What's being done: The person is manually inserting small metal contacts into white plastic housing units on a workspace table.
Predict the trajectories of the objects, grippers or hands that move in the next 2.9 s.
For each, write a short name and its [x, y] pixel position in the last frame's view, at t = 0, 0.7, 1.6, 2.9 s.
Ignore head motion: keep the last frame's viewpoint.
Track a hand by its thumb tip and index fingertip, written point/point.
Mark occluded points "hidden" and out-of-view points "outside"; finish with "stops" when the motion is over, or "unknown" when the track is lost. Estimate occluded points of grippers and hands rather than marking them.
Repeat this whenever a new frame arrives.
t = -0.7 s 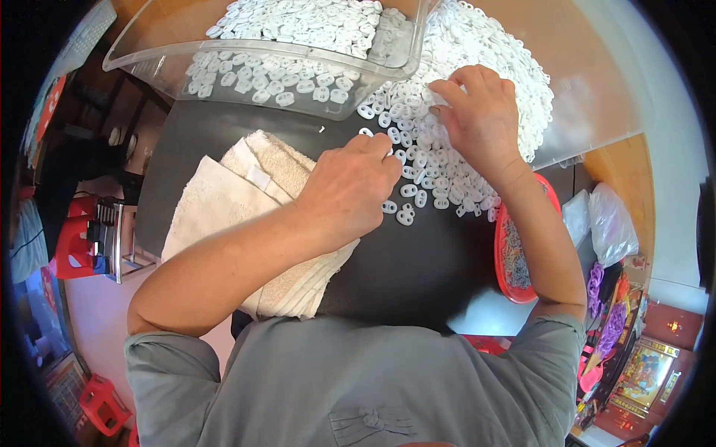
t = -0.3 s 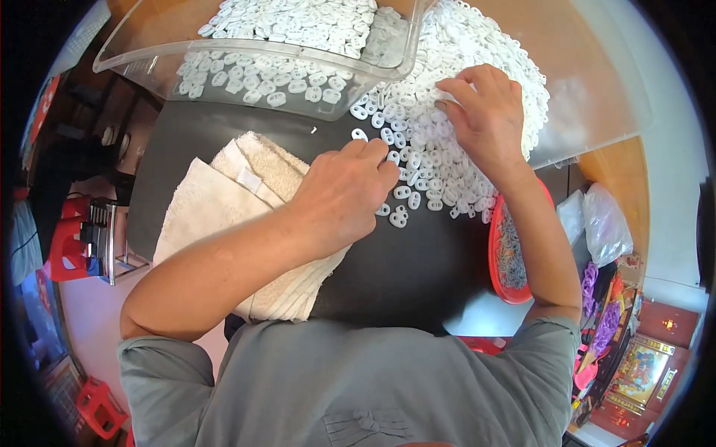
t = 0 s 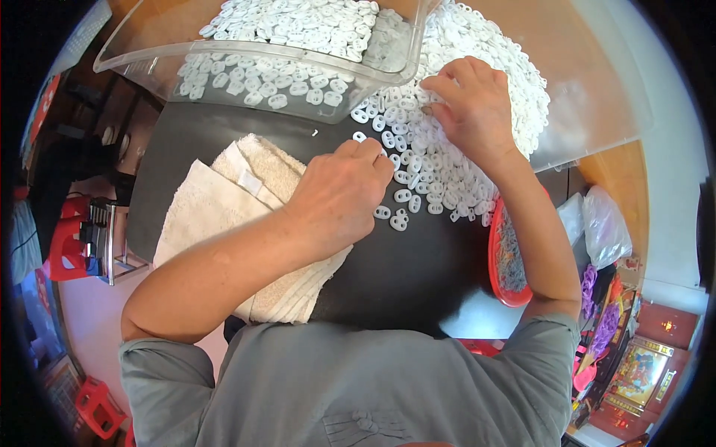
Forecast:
left hand: [363, 196]/[373, 184] [362, 196]/[372, 184] [351, 178]/[356, 177] [351, 171]/[354, 161]
right hand: [439, 105]/[429, 88] [437, 102]/[432, 95] [305, 78]/[338, 63] [478, 257]/[486, 254]

